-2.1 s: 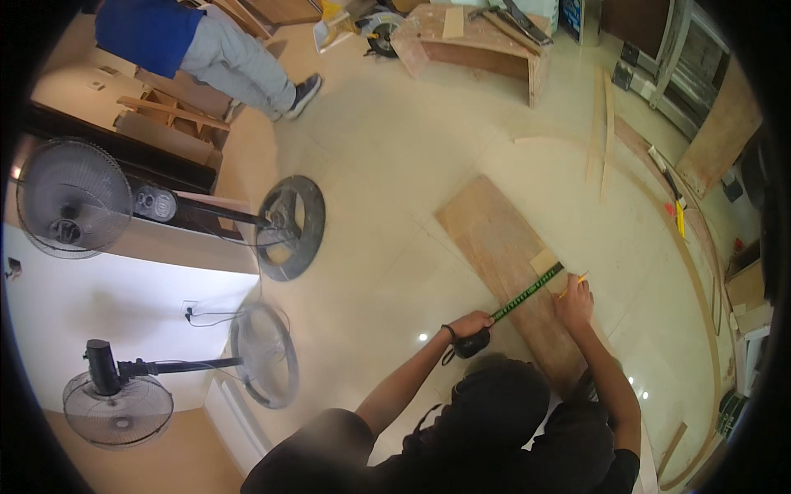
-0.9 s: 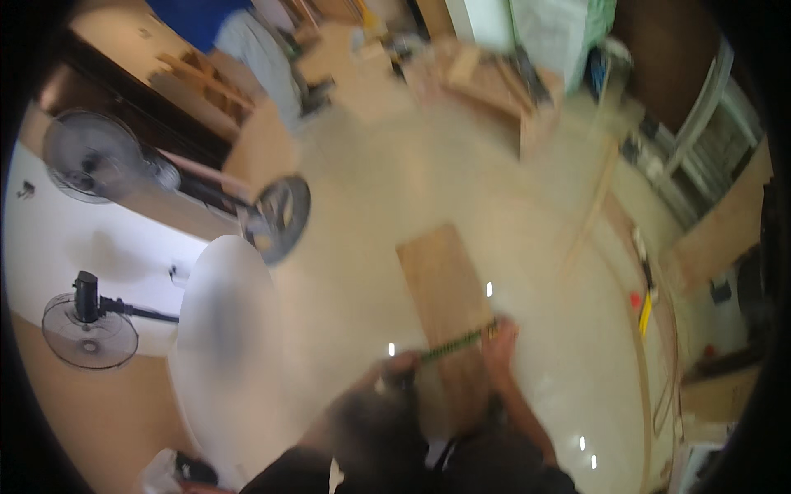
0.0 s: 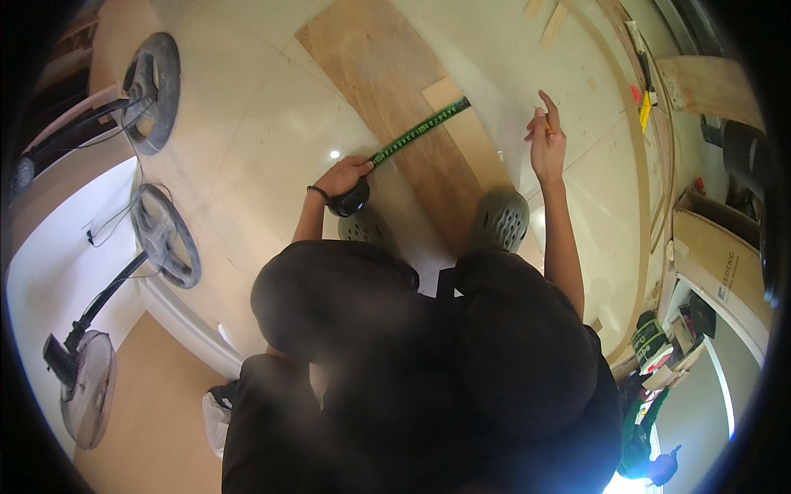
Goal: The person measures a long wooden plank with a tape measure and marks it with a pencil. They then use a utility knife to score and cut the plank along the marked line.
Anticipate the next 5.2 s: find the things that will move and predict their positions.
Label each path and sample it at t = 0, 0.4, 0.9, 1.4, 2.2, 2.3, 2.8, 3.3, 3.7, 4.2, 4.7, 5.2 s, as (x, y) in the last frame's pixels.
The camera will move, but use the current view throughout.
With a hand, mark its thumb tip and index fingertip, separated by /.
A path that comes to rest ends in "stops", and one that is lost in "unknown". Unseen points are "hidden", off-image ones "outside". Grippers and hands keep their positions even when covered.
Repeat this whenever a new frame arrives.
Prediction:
black tape measure with green blade: (350, 199) (351, 195) (348, 189) (341, 183) stops
yellow pencil: (548, 130) (498, 93) (470, 104) (472, 78) (464, 69) (463, 69) (458, 77) (458, 76) stops
left hand: (370, 164)/(365, 179) (370, 160)/(364, 175) (365, 152)/(359, 167) stops
right hand: (537, 110)/(535, 107) (488, 90)/(486, 87) (458, 91)/(461, 83) (451, 72)/(443, 79) (451, 78)/(448, 77) stops

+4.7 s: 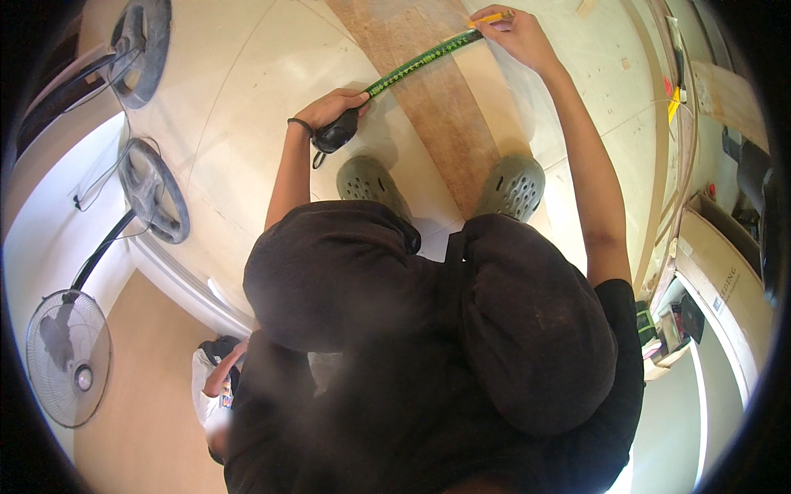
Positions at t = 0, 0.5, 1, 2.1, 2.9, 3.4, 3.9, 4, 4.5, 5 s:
yellow pencil: (489, 19) (490, 24) (490, 27) (484, 26) (484, 26) (484, 26) (484, 26) (483, 26) (525, 6) (548, 60)
right hand: (476, 25)/(474, 19) (478, 28)/(474, 23) (480, 30)/(477, 25) (474, 32)/(473, 27) (473, 32)/(472, 27) (473, 32)/(472, 27) (473, 32)/(472, 26) (473, 32)/(472, 27) (514, 6)/(504, 3) (541, 49)/(534, 45)

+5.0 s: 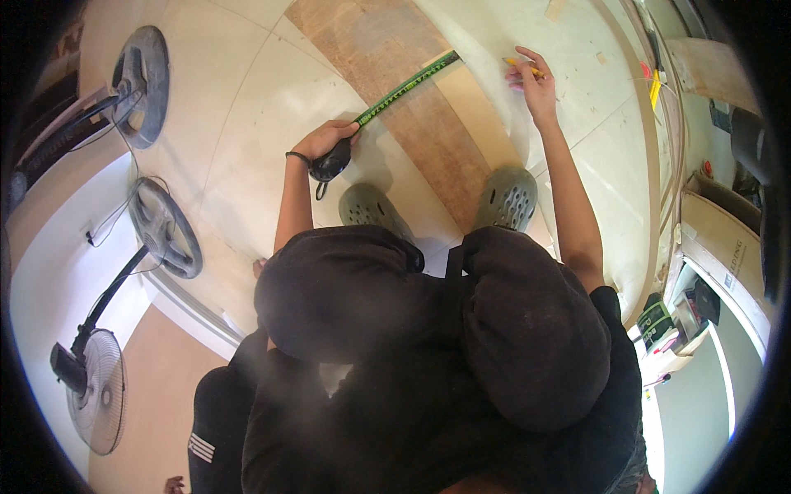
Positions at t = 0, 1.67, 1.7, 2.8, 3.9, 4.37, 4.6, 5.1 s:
yellow pencil: (525, 68) (461, 50) stops
right hand: (517, 58)/(510, 55) (450, 58)/(448, 50) (450, 58)/(447, 50) (451, 57)/(447, 49) (456, 54)/(453, 48) stops

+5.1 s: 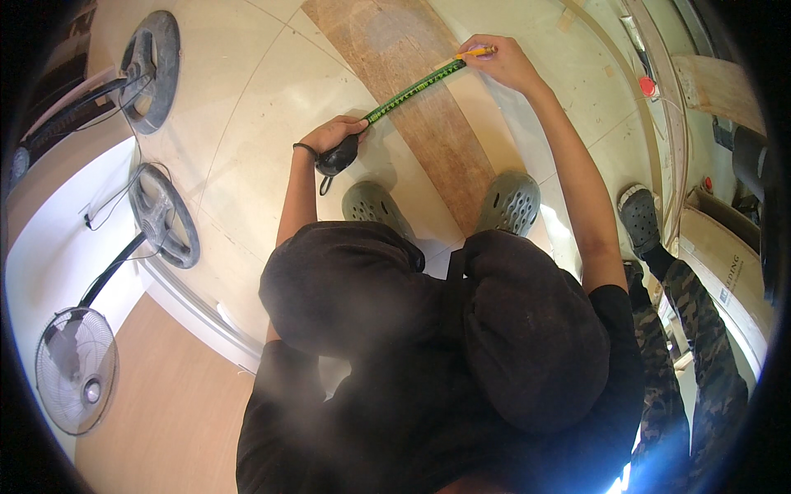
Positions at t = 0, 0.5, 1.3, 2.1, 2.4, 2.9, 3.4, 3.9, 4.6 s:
black tape measure with green blade: (337, 156) (338, 155) (347, 168) (319, 113) (286, 165) (327, 241) (450, 283) (442, 315) (426, 320)
yellow pencil: (475, 52) (475, 53) (532, 48) (548, 192) (546, 232) (512, 238) (536, 319) (539, 327) (541, 315)
thin pale wood strip: (486, 127) (486, 127) (486, 127) (521, 223) (529, 255) (507, 248) (502, 238) (494, 222) (483, 207)
left hand: (367, 122)/(359, 140) (369, 122)/(360, 141) (381, 132)/(371, 149) (354, 90)/(344, 102) (323, 122)/(308, 145) (377, 224)/(363, 225) (488, 275)/(467, 281) (472, 304)/(457, 308) (451, 308)/(439, 309)
right hand: (466, 58)/(462, 52) (465, 60)/(462, 54) (517, 42)/(512, 49) (523, 260)/(548, 251) (515, 240)/(528, 236) (489, 250)/(499, 244) (530, 312)/(537, 315) (535, 314)/(536, 318) (527, 305)/(534, 311)

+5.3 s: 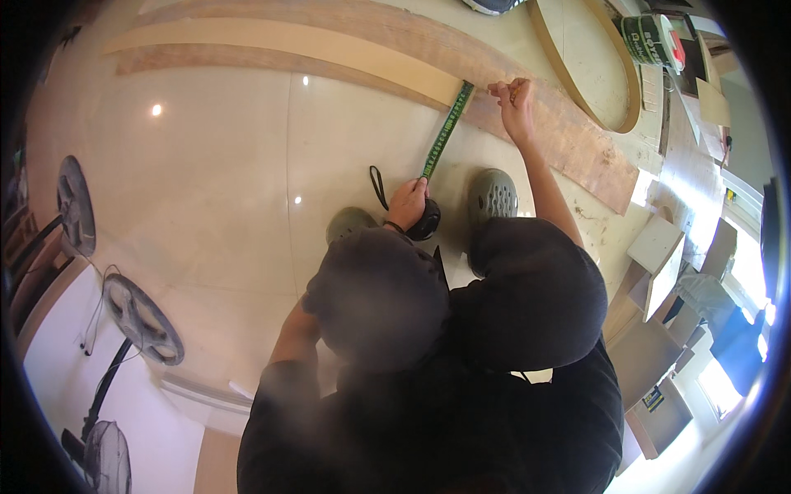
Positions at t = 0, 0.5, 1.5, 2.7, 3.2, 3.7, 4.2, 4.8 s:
black tape measure with green blade: (423, 219) (416, 224) (406, 225) (418, 229) (421, 228) (422, 228) (430, 198) (416, 220)
yellow pencil: (504, 88) (484, 68) (457, 75) (470, 78) (475, 71) (472, 81) (476, 85) (441, 127)
thin pale wood strip: (303, 38) (303, 38) (303, 38) (303, 38) (303, 38) (303, 38) (342, 112) (342, 112)
left hand: (423, 178)/(424, 194) (416, 185)/(416, 202) (412, 184)/(413, 205) (422, 187)/(426, 206) (425, 188)/(428, 208) (426, 189)/(429, 208) (430, 167)/(436, 177) (422, 186)/(425, 198)
right hand: (499, 83)/(508, 82) (472, 75)/(466, 74) (455, 88)/(452, 84) (466, 85)/(459, 83) (469, 80)/(462, 79) (466, 89)/(461, 85) (471, 91)/(463, 89) (436, 152)/(435, 131)

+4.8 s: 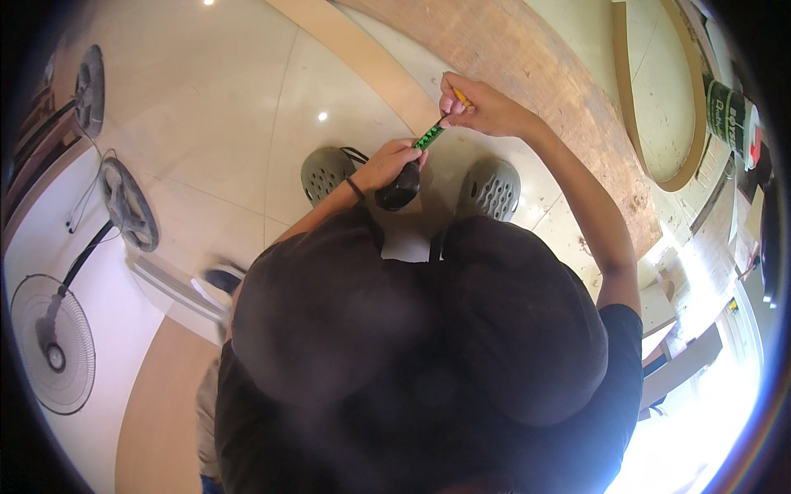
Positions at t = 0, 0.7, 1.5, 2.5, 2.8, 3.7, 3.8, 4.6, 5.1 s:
black tape measure with green blade: (398, 185) (381, 184) (485, 108) (483, 119) (479, 116) (487, 121) stops
yellow pencil: (460, 95) (529, 76) (571, 47) (545, 26) (539, 20) (541, 23) (541, 23) (540, 24) (539, 29)
thin pale wood strip: (352, 47) outside outside stops
left hand: (420, 151)/(420, 165) (406, 139)/(407, 161) (506, 71)/(506, 90) (504, 78)/(509, 99) stops
right hand: (444, 120)/(452, 96) (494, 69)/(520, 71) (554, 38)/(569, 39) (537, 30)/(529, 24) (536, 30)/(528, 27) (540, 31)/(534, 25) (538, 33)/(532, 27) (538, 29)/(530, 25) (538, 35)/(531, 32)

